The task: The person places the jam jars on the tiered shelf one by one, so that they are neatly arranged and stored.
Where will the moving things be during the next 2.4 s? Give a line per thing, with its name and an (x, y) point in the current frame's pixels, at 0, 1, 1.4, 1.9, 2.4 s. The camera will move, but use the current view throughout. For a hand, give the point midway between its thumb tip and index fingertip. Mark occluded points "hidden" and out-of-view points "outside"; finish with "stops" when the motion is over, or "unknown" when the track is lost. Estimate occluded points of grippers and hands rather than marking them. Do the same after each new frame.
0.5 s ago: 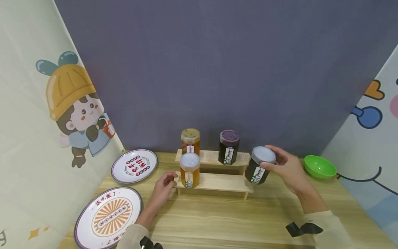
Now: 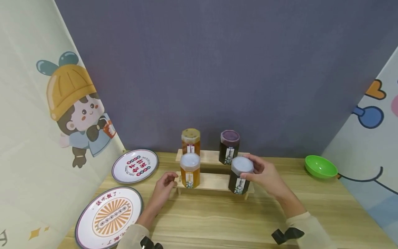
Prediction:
dark jam jar with white lid: (240, 176) (233, 179) (233, 179) (231, 176) (229, 174)
right hand: (245, 166) (238, 170) (240, 172) (240, 170) (237, 167)

